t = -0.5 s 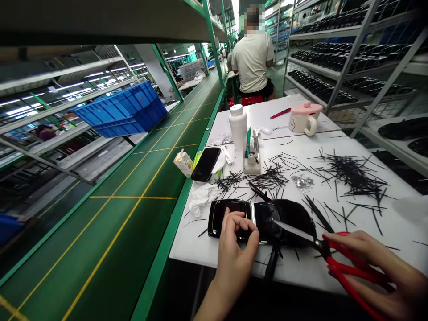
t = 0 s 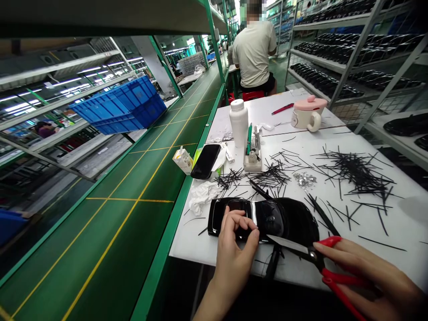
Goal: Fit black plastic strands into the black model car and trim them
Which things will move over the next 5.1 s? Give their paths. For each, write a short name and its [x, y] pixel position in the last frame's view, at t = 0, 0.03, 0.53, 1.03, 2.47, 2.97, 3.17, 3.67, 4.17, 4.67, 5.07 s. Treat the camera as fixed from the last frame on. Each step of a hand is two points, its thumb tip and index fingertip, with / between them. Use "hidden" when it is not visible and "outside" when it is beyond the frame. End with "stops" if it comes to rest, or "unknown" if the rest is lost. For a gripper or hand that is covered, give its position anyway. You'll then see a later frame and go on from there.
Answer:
black model car: [263, 221] [263, 221] [263, 222] [262, 221] [261, 221] [258, 214] [256, 215] [256, 217] [251, 217] stops
red-handled scissors: [333, 259] [332, 259] [324, 259] [322, 258] hidden [387, 235] stops
translucent glue squeeze bottle: [416, 209] [416, 209] [416, 209] [416, 209] [416, 209] [416, 209] [424, 198] [358, 219] [293, 249] [287, 249] [284, 249]
left hand: [253, 230]/[245, 233] [253, 230]/[245, 233] [253, 232]/[246, 234] [253, 231]/[246, 236] [251, 231]/[245, 237] [236, 227]/[237, 239] [237, 228]/[239, 242] [233, 235]/[232, 247] stops

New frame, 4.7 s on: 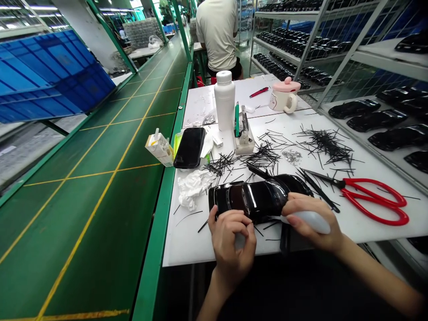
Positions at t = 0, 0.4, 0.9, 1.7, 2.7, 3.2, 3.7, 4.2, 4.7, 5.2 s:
black model car: [259, 199] [260, 199] [260, 201] [262, 201] [267, 195] [270, 194] stops
translucent glue squeeze bottle: [308, 221] [303, 222] [303, 222] [311, 222] [379, 156] [378, 165] stops
black tweezers: [320, 192] [320, 192] [320, 192] [320, 192] [320, 192] [320, 187] [387, 202] [333, 199] [330, 201] [323, 217]
left hand: [244, 226]/[246, 238] [245, 226]/[247, 238] [244, 225]/[248, 238] [245, 224]/[248, 237] [259, 217]/[267, 231] [260, 220]/[267, 234] [268, 216]/[267, 232] [268, 216]/[266, 231] [270, 219]/[267, 233] [260, 219]/[255, 205]
right hand: [286, 216]/[286, 221] [281, 218]/[282, 222] [282, 219]/[281, 223] [288, 218]/[287, 223] [375, 158]/[382, 153] [322, 177]/[305, 181] [333, 199]/[340, 182] [304, 210]/[304, 207] [300, 211]/[302, 210] [302, 223]/[300, 225]

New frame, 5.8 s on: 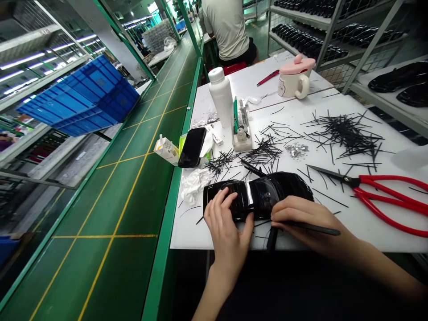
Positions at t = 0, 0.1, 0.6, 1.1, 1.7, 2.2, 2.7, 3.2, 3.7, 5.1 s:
black model car: [257, 197] [258, 197] [258, 197] [257, 198] [257, 198] [256, 199] [253, 199] [247, 200] [242, 203] [256, 201]
black tweezers: [302, 226] [301, 227] [304, 225] [296, 226] [294, 226] [294, 226] [271, 218] [268, 222] [264, 229] [324, 190]
right hand: [277, 224]/[274, 227] [276, 224]/[273, 225] [276, 223]/[273, 224] [274, 222]/[271, 224] [273, 221]/[271, 224] [273, 220]/[270, 224] [262, 216]/[261, 221] [263, 219]/[262, 222] [266, 221]/[263, 225] [323, 195]/[342, 195]

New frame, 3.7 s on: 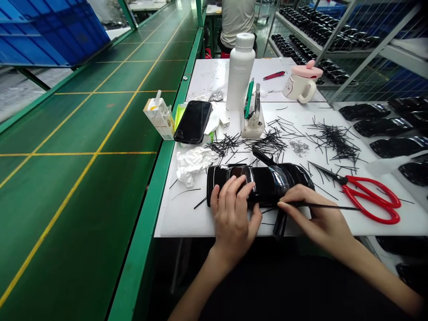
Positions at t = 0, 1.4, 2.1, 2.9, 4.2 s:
black model car: [259, 185] [271, 185] [269, 188] [267, 185] [264, 185]
black tweezers: [316, 206] [327, 181] [334, 192] stops
thin metal pick: hidden hidden [257, 95] [300, 181] [289, 197]
left hand: [253, 202]/[253, 186] [254, 199]/[252, 184] [246, 205]/[257, 191] [253, 203]/[267, 188] [256, 204]/[260, 186]
right hand: [282, 205]/[283, 209] [319, 187]/[334, 189] [254, 96]/[262, 106] [334, 151]/[331, 166] [300, 193]/[304, 201]

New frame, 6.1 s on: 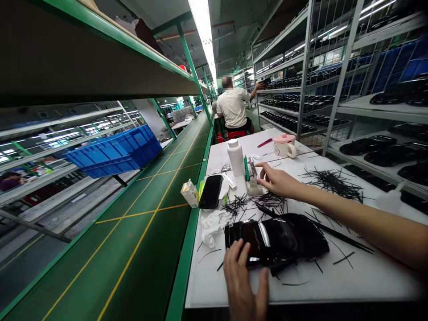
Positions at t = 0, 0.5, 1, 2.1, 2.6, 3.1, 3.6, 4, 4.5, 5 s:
black model car: [276, 240] [281, 238] [291, 248] [274, 244] [269, 235] [267, 236] [267, 232] [271, 225] [269, 231] [268, 231]
black tweezers: [341, 237] [341, 237] [341, 237] [343, 205] [325, 222] [321, 223] [326, 224] [337, 223] [346, 218] [371, 191]
left hand: [254, 266]/[245, 245] [261, 261]/[246, 236] [272, 274]/[255, 260] [280, 289]/[264, 255] [276, 276]/[250, 235] [270, 278]/[248, 236] [263, 278]/[251, 237] [269, 236]/[271, 209] [281, 219]/[293, 216] [280, 215]/[282, 210]
right hand: [257, 180]/[255, 169] [300, 230]/[284, 204] [344, 259]/[315, 223] [337, 210]/[329, 204] [312, 225]/[304, 220] [308, 226]/[299, 223] [311, 232]/[304, 231] [317, 235]/[313, 229] [322, 226]/[319, 222] [353, 191]/[353, 202]

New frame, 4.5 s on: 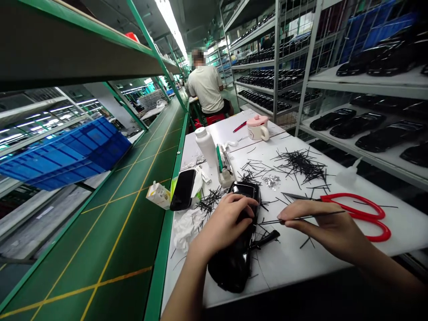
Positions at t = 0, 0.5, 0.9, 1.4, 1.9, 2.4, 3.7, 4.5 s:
black tweezers: [306, 217] [330, 184] [291, 215] [291, 215] [291, 215] [291, 215] hidden hidden
left hand: [248, 220]/[260, 215] [248, 214]/[249, 209] [247, 210]/[243, 197] [246, 210]/[242, 200] [253, 215]/[251, 205] [255, 217]/[253, 208] [250, 222]/[249, 210] [247, 217]/[252, 214]
right hand: [285, 226]/[282, 223] [314, 182]/[314, 193] [286, 182]/[291, 187] [286, 177]/[287, 180] [256, 209]/[261, 213] [253, 212]/[259, 215] [260, 211]/[267, 217] [263, 213]/[273, 220]

